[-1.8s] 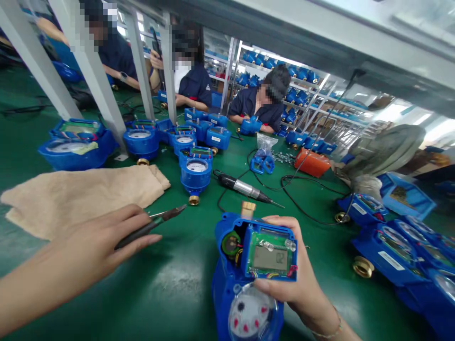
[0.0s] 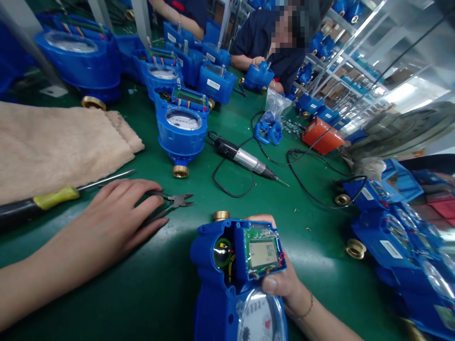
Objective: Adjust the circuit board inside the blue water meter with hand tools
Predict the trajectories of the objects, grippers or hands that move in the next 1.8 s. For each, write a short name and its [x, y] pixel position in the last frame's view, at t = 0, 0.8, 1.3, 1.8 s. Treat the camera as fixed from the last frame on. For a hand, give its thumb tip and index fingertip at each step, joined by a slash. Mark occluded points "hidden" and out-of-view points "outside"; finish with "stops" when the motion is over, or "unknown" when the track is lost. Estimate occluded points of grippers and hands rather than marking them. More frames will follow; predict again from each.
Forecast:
blue water meter with LCD circuit board: [238, 282] [247, 288] [237, 283] [245, 298]
black cutting pliers: [162, 206] [156, 196] stops
left hand: [163, 219]/[163, 206] [187, 246]/[204, 212] [212, 246]/[218, 212] [217, 270]/[226, 222]
right hand: [265, 292]/[251, 224] [279, 311]/[264, 228] [290, 330]/[266, 232] outside/[289, 262]

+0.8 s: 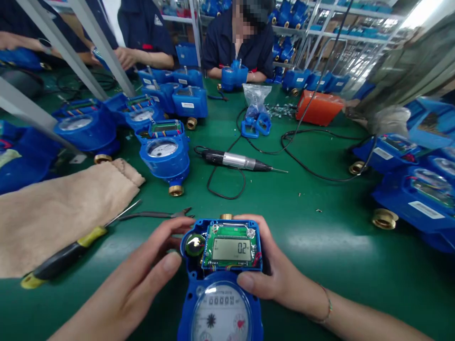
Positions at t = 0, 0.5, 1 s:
blue water meter with LCD circuit board: [221, 279] [212, 276] [219, 287]
left hand: [170, 253]/[185, 222] [194, 248]/[202, 218] [192, 268]/[207, 226]
right hand: [237, 293]/[235, 223] [246, 309]/[239, 226] outside/[255, 249]

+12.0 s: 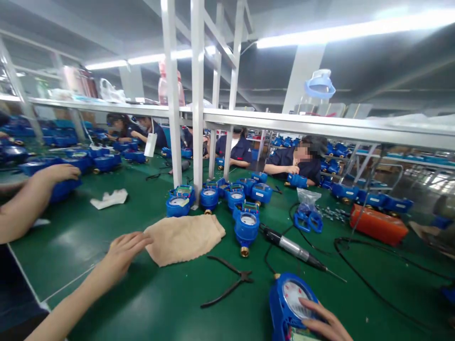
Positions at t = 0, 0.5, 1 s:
left hand: [135, 248]/[154, 243] [138, 218]/[147, 214] [166, 231]/[171, 227]

